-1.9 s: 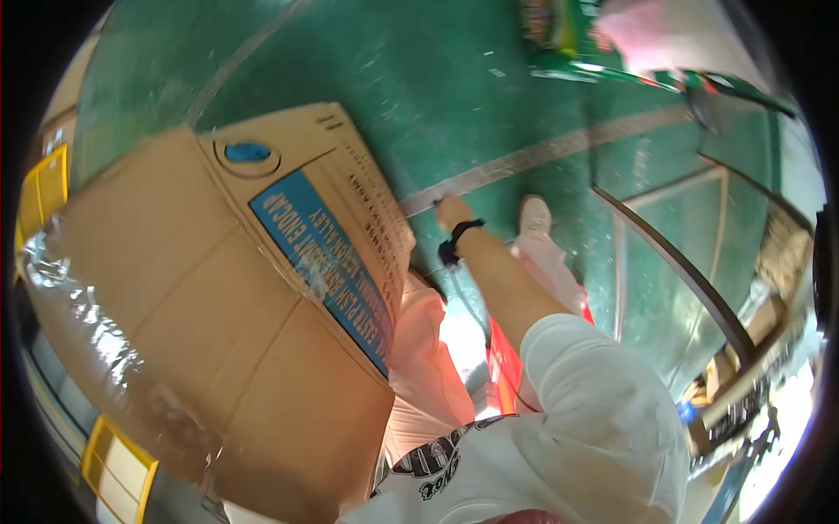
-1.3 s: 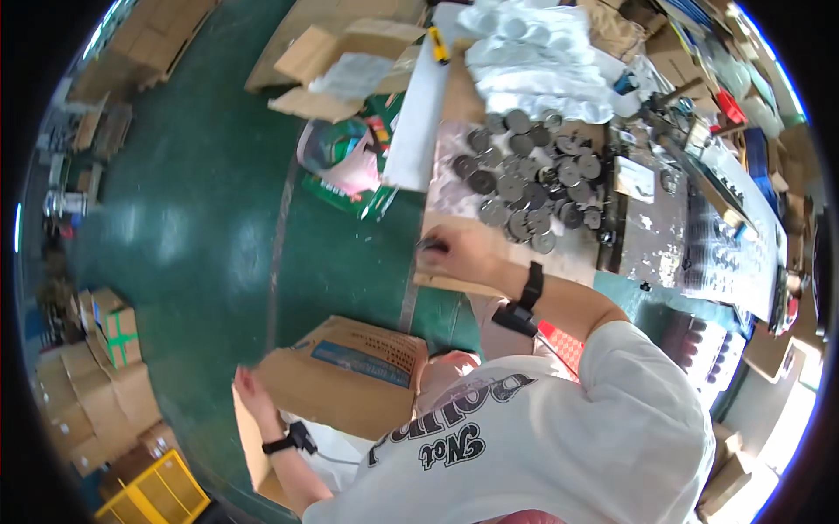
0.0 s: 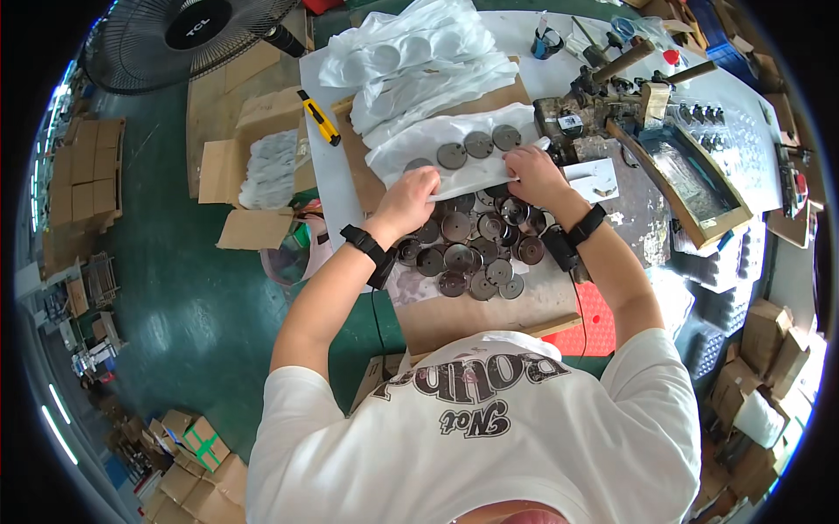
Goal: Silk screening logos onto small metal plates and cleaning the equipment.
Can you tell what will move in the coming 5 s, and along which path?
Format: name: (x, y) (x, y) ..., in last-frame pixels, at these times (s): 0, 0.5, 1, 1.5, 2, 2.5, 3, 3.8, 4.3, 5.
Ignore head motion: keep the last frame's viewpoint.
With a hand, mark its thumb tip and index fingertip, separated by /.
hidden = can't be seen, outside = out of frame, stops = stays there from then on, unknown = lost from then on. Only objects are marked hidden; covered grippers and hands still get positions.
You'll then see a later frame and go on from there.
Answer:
white foam wrapping sheet: (452, 151) (453, 183) (479, 191) (522, 161) (558, 234) (514, 206) (512, 214) (541, 244) (564, 277) (566, 254)
white foam wrapping sheet: (439, 100) (439, 100) (439, 100) (439, 100) (444, 109) (424, 141) (422, 168) (460, 170) (484, 153) (538, 99)
left hand: (429, 199)/(431, 190) (414, 176)/(395, 139) (437, 195)/(433, 174) (477, 170)/(482, 159) (414, 147)/(414, 140) (434, 152)/(425, 138) (470, 230)/(477, 219) (417, 180)/(411, 172) (428, 166)/(425, 149) (410, 115)/(399, 93)
right hand: (516, 187)/(515, 173) (495, 135)/(493, 116) (527, 168)/(522, 161) (511, 191)/(509, 160) (562, 259)/(561, 249) (492, 174)/(487, 149) (480, 148)/(475, 134) (539, 173)/(536, 140) (578, 179)/(589, 126) (575, 197)/(583, 139)

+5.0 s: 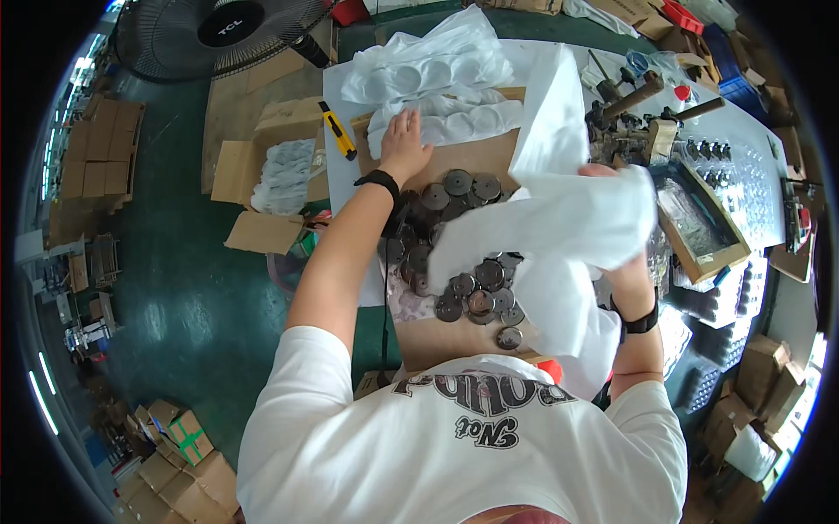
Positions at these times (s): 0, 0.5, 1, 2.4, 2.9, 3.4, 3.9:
white foam wrapping sheet: (564, 282) (528, 258) (478, 198) (562, 268) (560, 259) (517, 301) (361, 446)
white foam wrapping sheet: (448, 122) (453, 136) (420, 137) (457, 107) (455, 119) (451, 171) hidden
left hand: (427, 136)/(418, 113) (431, 139)/(418, 126) (401, 130)/(376, 130) (378, 126)/(387, 129) (371, 132)/(377, 128) (386, 217)/(374, 189) (383, 445)/(320, 428)
right hand: (577, 228)/(590, 173) (506, 200)/(510, 169) (483, 121)/(494, 97) (592, 153)/(590, 116) (581, 130)/(587, 95) (557, 152)/(576, 103) (356, 463)/(324, 437)

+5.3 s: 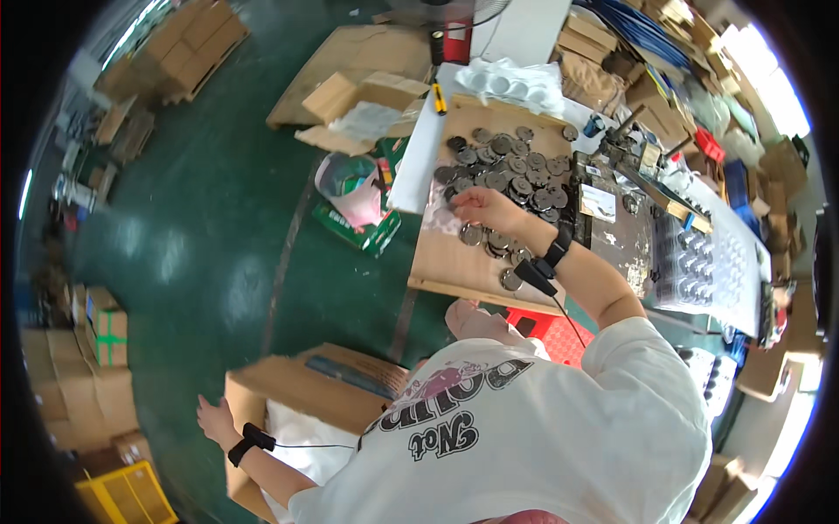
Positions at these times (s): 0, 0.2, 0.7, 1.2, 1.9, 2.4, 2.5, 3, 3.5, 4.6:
white foam wrapping sheet: (511, 89) (511, 89) (498, 86) (498, 127) (507, 143) (526, 112) (535, 113) (535, 103) (528, 128) (549, 133)
white foam wrapping sheet: hidden hidden hidden (512, 80) (512, 80) (512, 80) (512, 80) (512, 80) (496, 86) (524, 133)
left hand: (223, 402)/(198, 397) (206, 271)/(183, 256) (405, 137)/(406, 115) (477, 142)/(490, 122) (474, 154)/(480, 150) (510, 136)/(514, 127) (525, 145)/(529, 136) (471, 111)/(473, 108) (459, 127)/(457, 123) (496, 130)/(506, 125)
right hand: (458, 214)/(452, 206) (488, 146)/(488, 138) (517, 106)/(520, 95) (514, 163)/(509, 147) (530, 189)/(529, 175) (529, 152)/(534, 144) (532, 149)/(536, 139) (545, 104)/(552, 92) (525, 92)/(521, 83) (557, 163)/(559, 149)

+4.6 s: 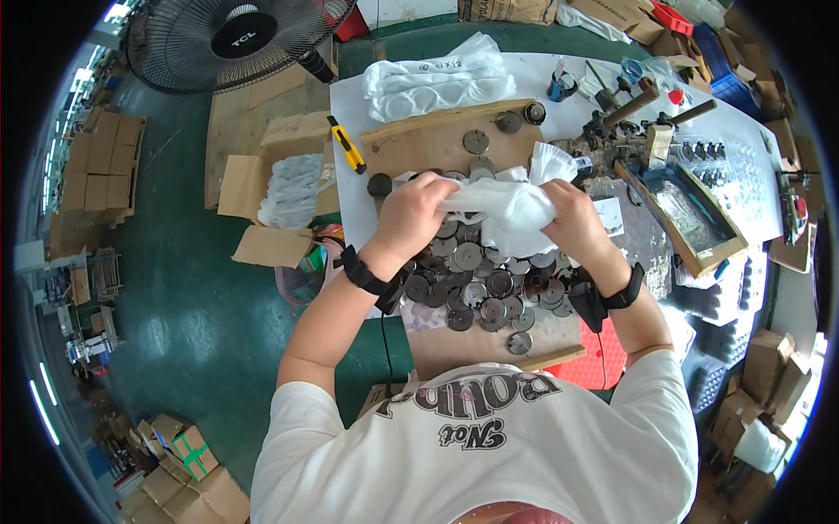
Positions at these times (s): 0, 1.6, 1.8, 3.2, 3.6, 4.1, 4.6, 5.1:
white foam wrapping sheet: (524, 223) (361, 467) (352, 516) (401, 500) hidden hidden hidden hidden
small round metal plate: hidden hidden hidden hidden (431, 435) (476, 255) hidden hidden
left hand: (441, 207)/(452, 194) (364, 482)/(344, 477) (367, 517)/(355, 522) (445, 473)/(420, 469) (452, 465)/(447, 467) (280, 497)/(258, 494) (327, 185)/(312, 156) (409, 166)/(407, 151)
right hand: (541, 220)/(539, 198) (471, 201)/(474, 187) (501, 118)/(504, 109) (442, 486)/(438, 485) (440, 433)/(432, 428) (471, 267)/(469, 254) (489, 119)/(484, 100) (485, 108)/(484, 95)

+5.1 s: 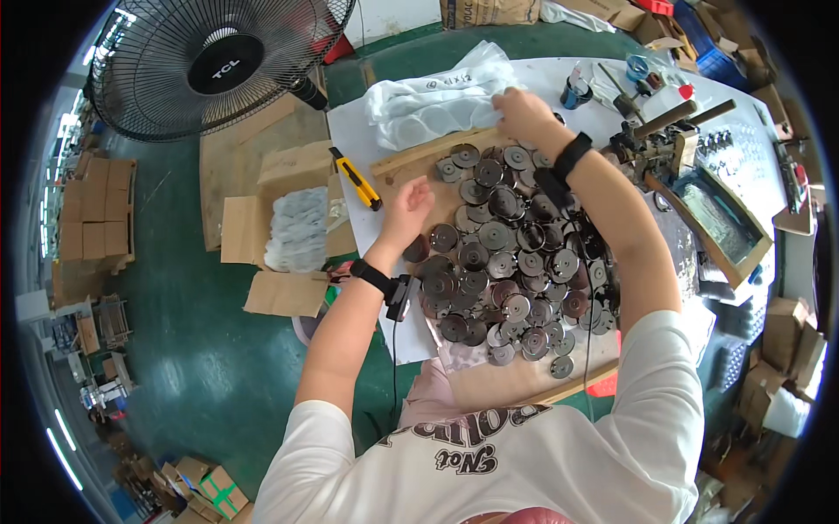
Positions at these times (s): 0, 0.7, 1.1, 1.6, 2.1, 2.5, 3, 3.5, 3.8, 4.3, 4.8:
white foam wrapping sheet: (439, 121) (511, 256) (497, 266) (508, 222) (572, 241) (611, 253) (595, 297) (584, 280) (581, 296) (562, 316) (553, 314)
white foam wrapping sheet: hidden hidden hidden hidden hidden (477, 94) (477, 94) (479, 92) (518, 138) (522, 192) (523, 222)
clear plastic bag: (439, 86) (439, 86) (439, 86) (439, 86) (439, 86) (439, 86) (439, 86) (476, 80) (483, 93) (497, 124) (497, 124)
left hand: (433, 197)/(427, 180) (469, 208)/(483, 213) (464, 227)/(470, 229) (511, 235)/(502, 225) (556, 274)/(555, 257) (431, 139)/(420, 128) (427, 108)/(418, 72) (436, 120)/(431, 89) (470, 182)/(467, 147) (479, 226)/(479, 208) (512, 298)/(523, 290)
right hand: (505, 125)/(501, 111) (555, 273)/(550, 274) (542, 284)/(539, 282) (540, 287)/(544, 272) (552, 295)/(553, 274) (553, 309)/(549, 279) (584, 345)/(594, 312) (587, 304)/(588, 296) (589, 302)/(590, 294) (577, 319)/(572, 292) (566, 271)/(555, 256)

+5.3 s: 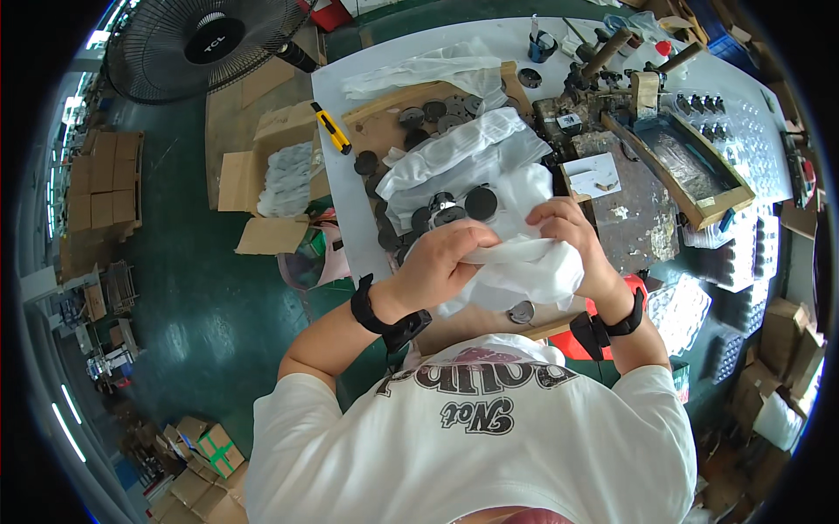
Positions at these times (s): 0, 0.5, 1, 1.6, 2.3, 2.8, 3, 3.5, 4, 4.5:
white foam wrapping sheet: (518, 275) (546, 274) (544, 254) (510, 237) (489, 213) (501, 236) (539, 244) (523, 219) (513, 223) (510, 223)
white foam wrapping sheet: (448, 148) (466, 143) (457, 136) (442, 131) (451, 192) hidden hidden hidden hidden hidden
clear plastic bag: (426, 72) (426, 72) (426, 72) (426, 72) (426, 72) (426, 72) (426, 72) (455, 64) (468, 57) (468, 153)
left hand: (481, 261)/(493, 239) (437, 165)/(436, 140) (436, 152)/(434, 128) (451, 160)/(450, 153) (453, 151)/(455, 141) (434, 103)/(433, 82) (417, 91)/(405, 59) (415, 83)/(399, 54) (418, 70)/(417, 59) (450, 153)/(463, 140)
right hand: (534, 260)/(544, 236) (585, 275)/(609, 251) (575, 222)/(578, 201) (518, 183)/(518, 153) (520, 178)/(514, 150) (540, 210)/(557, 187) (580, 240)/(596, 219) (547, 230)/(563, 213) (526, 228)/(531, 204) (506, 186)/(505, 152)

